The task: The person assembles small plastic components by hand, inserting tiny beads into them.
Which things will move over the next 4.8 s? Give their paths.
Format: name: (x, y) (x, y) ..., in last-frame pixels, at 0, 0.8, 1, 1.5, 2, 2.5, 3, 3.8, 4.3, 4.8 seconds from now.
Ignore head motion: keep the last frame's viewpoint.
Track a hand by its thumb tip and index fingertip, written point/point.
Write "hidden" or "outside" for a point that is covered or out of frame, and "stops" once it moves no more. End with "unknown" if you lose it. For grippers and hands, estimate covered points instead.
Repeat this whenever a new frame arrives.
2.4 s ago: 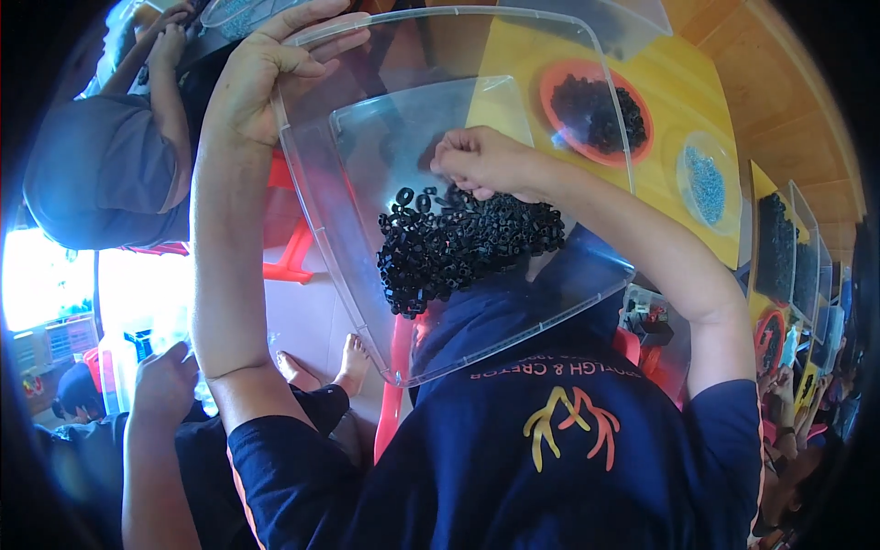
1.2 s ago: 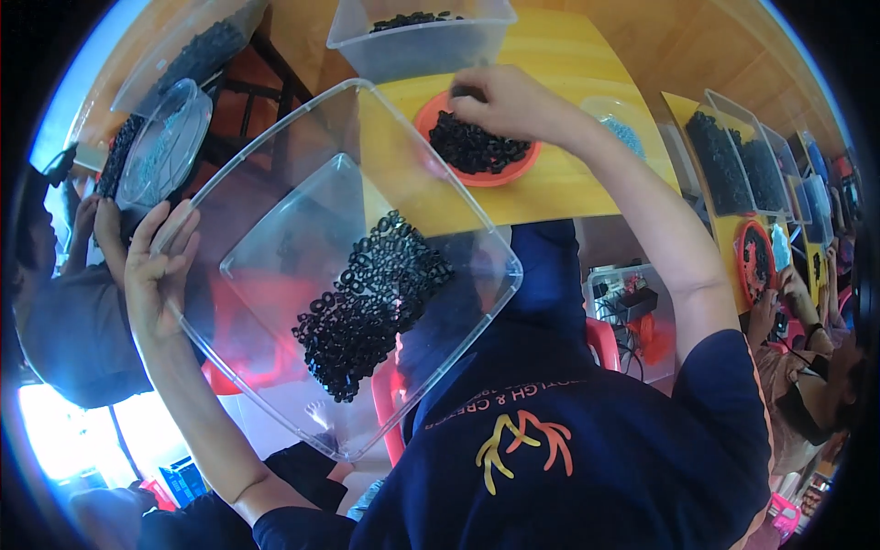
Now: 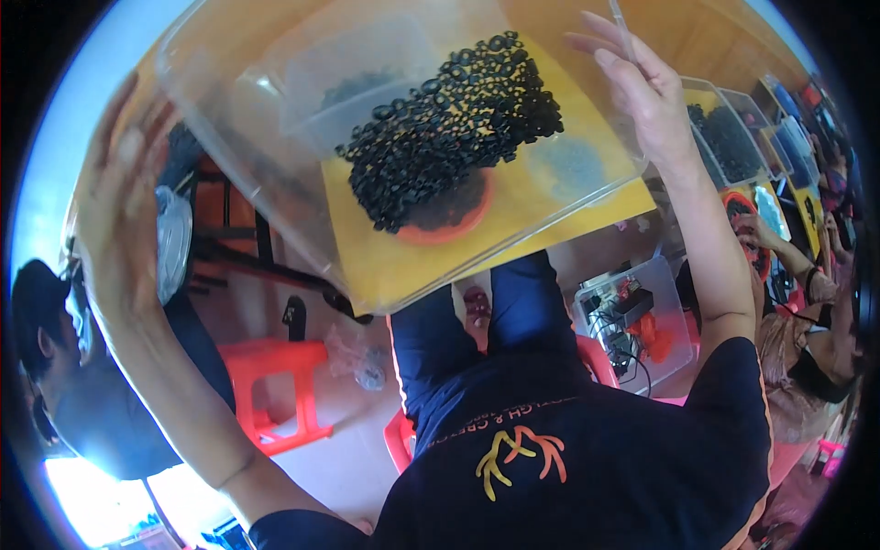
clear plastic bin of black rings: (413, 137) (536, 54) (532, 67) (529, 80) (522, 86) stops
black plastic housing piece: hidden hidden hidden hidden hidden hidden hidden (404, 201) (441, 221) (436, 224)
left hand: (134, 135)/(137, 85) (345, 244)/(358, 233) (349, 241)/(360, 232) (380, 212)/(372, 194) (377, 215)/(370, 199) (409, 211)/(408, 194) (407, 207)/(412, 198) (401, 202)/(404, 189) (432, 229)/(431, 212) (442, 236)/(438, 215)
right hand: (609, 59)/(589, 20) (603, 45)/(601, 40) (593, 46)/(590, 47) (592, 28)/(603, 21) (492, 217)/(491, 205) (484, 247)/(481, 231) (481, 247)/(479, 232) (483, 244)/(479, 227) (450, 218)/(446, 211) (455, 213)/(448, 217)

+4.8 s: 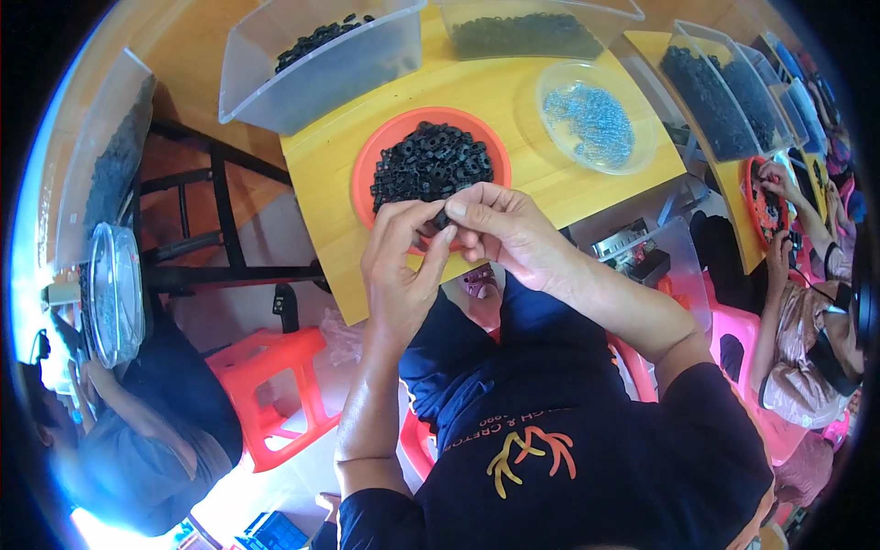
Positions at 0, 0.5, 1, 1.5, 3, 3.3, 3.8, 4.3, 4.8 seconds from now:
black plastic housing piece: (440, 220) (422, 229) (431, 223) (435, 225) (470, 232) (478, 277) (453, 287) (433, 280) (426, 262)
tiny silver-blue bead: hidden hidden hidden hidden (476, 228) (482, 272) (455, 285) (435, 278) (429, 261)
left hand: (449, 234)/(442, 209) (426, 238)/(415, 215) (434, 235)/(430, 216) (435, 235)/(433, 218) (464, 243)/(462, 227) (480, 285)/(478, 268) (452, 299)/(445, 280) (433, 290)/(427, 274) (426, 273)/(419, 256)
right hand: (464, 204)/(455, 209) (572, 131)/(571, 121) (562, 134)/(557, 125) (565, 138)/(569, 129) (488, 226)/(482, 218) (492, 274)/(492, 261) (473, 276)/(465, 254) (449, 259)/(443, 234) (442, 216)/(430, 224)

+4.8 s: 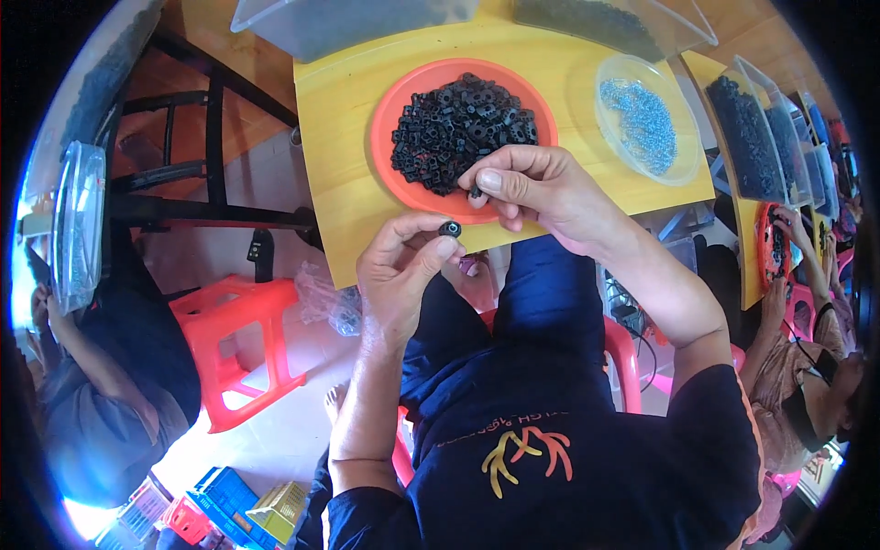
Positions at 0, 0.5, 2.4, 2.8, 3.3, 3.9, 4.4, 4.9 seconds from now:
black plastic housing piece: (450, 228) (460, 210) (477, 208) hidden hidden hidden hidden hidden
tiny silver-blue bead: (452, 228) (463, 209) hidden hidden hidden hidden hidden hidden
left hand: (447, 241)/(442, 220) (456, 225)/(449, 201) (467, 221)/(478, 183) (405, 110)/(407, 88) outside (408, 203)/(409, 181) (438, 209)/(441, 187) (441, 201)/(444, 178)
right hand: (485, 179)/(466, 185) (499, 183)/(472, 185) (501, 193)/(452, 198) (506, 183)/(459, 185) (517, 160)/(510, 149) (510, 213)/(503, 197) (506, 197)/(502, 183) (495, 173)/(493, 164)

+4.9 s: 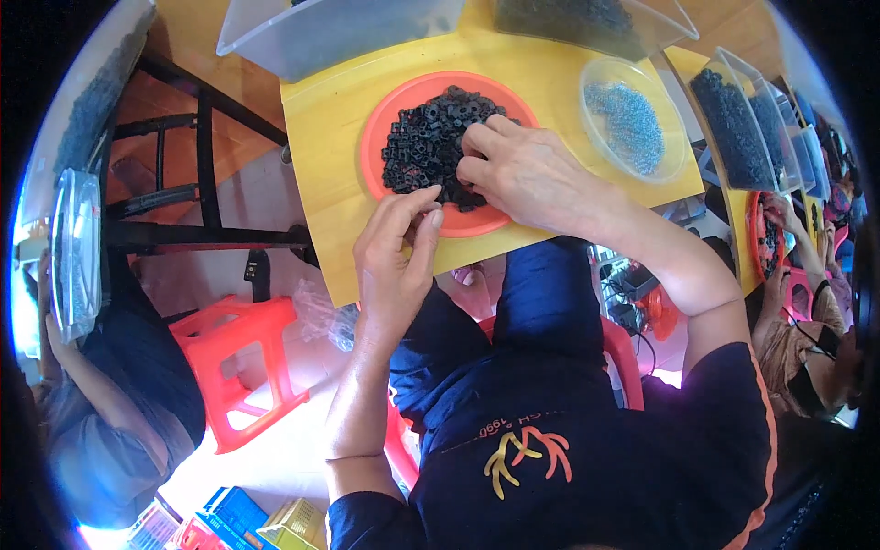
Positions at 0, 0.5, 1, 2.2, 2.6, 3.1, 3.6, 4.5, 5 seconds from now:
black plastic housing piece: hidden hidden (464, 192) (422, 206) (421, 207) (422, 208) (429, 207) (497, 274) (472, 276)
tiny silver-blue bead: hidden hidden hidden hidden hidden hidden hidden (507, 273) (478, 274)
left hand: (434, 215)/(436, 192) (431, 213)/(431, 191) (454, 209)/(451, 179) (424, 218)/(421, 203) (421, 218)/(418, 202) (421, 218)/(418, 202) (430, 220)/(424, 200) (492, 287)/(488, 269) (467, 286)/(465, 269)
right hand: (485, 185)/(482, 175) (475, 183)/(465, 168) (477, 178)/(458, 157) (600, 117)/(595, 108) (596, 143)/(592, 135) (597, 134)/(595, 126) (603, 120)/(594, 110) (520, 278)/(519, 266) (497, 215)/(498, 209)

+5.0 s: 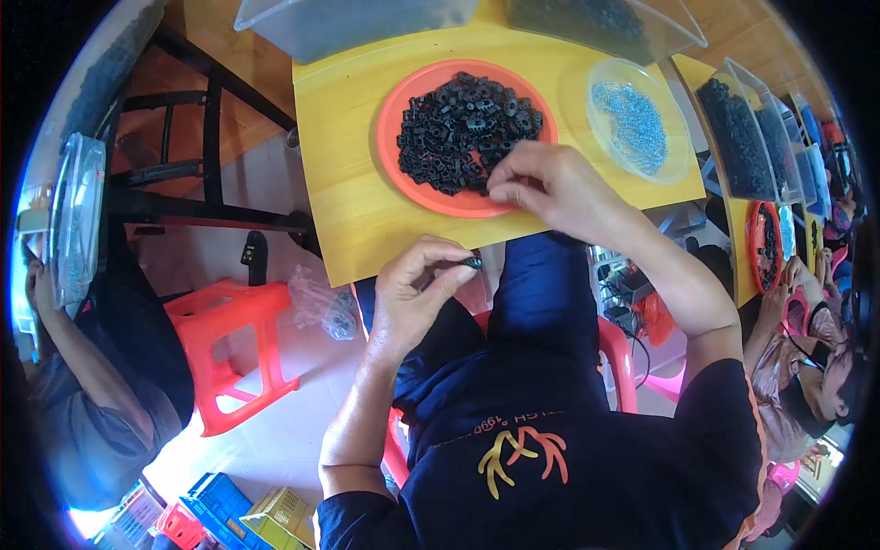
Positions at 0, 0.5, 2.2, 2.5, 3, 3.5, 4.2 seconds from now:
black plastic housing piece: (470, 263) (466, 253) (452, 226) (457, 207) (462, 201) (468, 207) (487, 247)
tiny silver-blue bead: (477, 261) (472, 252) (457, 224) (462, 206) (467, 200) hidden hidden
black plastic ring cap: hidden hidden (478, 189) (480, 183) (495, 176) (473, 202) (490, 245)
left hand: (465, 272)/(464, 255) (460, 262)/(459, 248) (449, 237)/(442, 218) (456, 217)/(450, 198) (458, 210)/(452, 191) (466, 217)/(458, 197) (488, 256)/(480, 236)
right hand: (499, 202)/(500, 197) (502, 154)/(501, 142) (494, 188)/(469, 179) (500, 186)/(483, 173) (501, 181)/(489, 162) (490, 186)/(473, 193) (503, 253)/(518, 240)

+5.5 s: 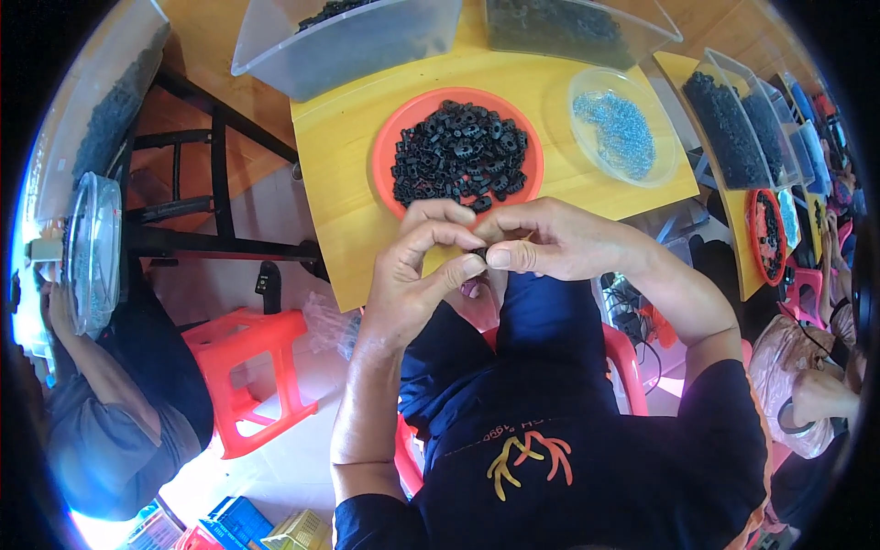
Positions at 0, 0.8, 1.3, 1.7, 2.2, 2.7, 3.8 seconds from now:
black plastic housing piece: hidden hidden hidden hidden hidden (489, 216) (525, 189)
left hand: (479, 264)/(474, 244) (450, 183)/(451, 149) (376, 3)/outside (470, 205)/(472, 186) (483, 247)/(487, 215) (482, 243)/(488, 224) (520, 201)/(517, 177)
right hand: (495, 255)/(478, 257) (507, 183)/(461, 196) (568, 151)/(549, 155) (560, 186)/(546, 186) (637, 138)/(627, 131) (589, 128)/(587, 120) (616, 120)/(598, 123)

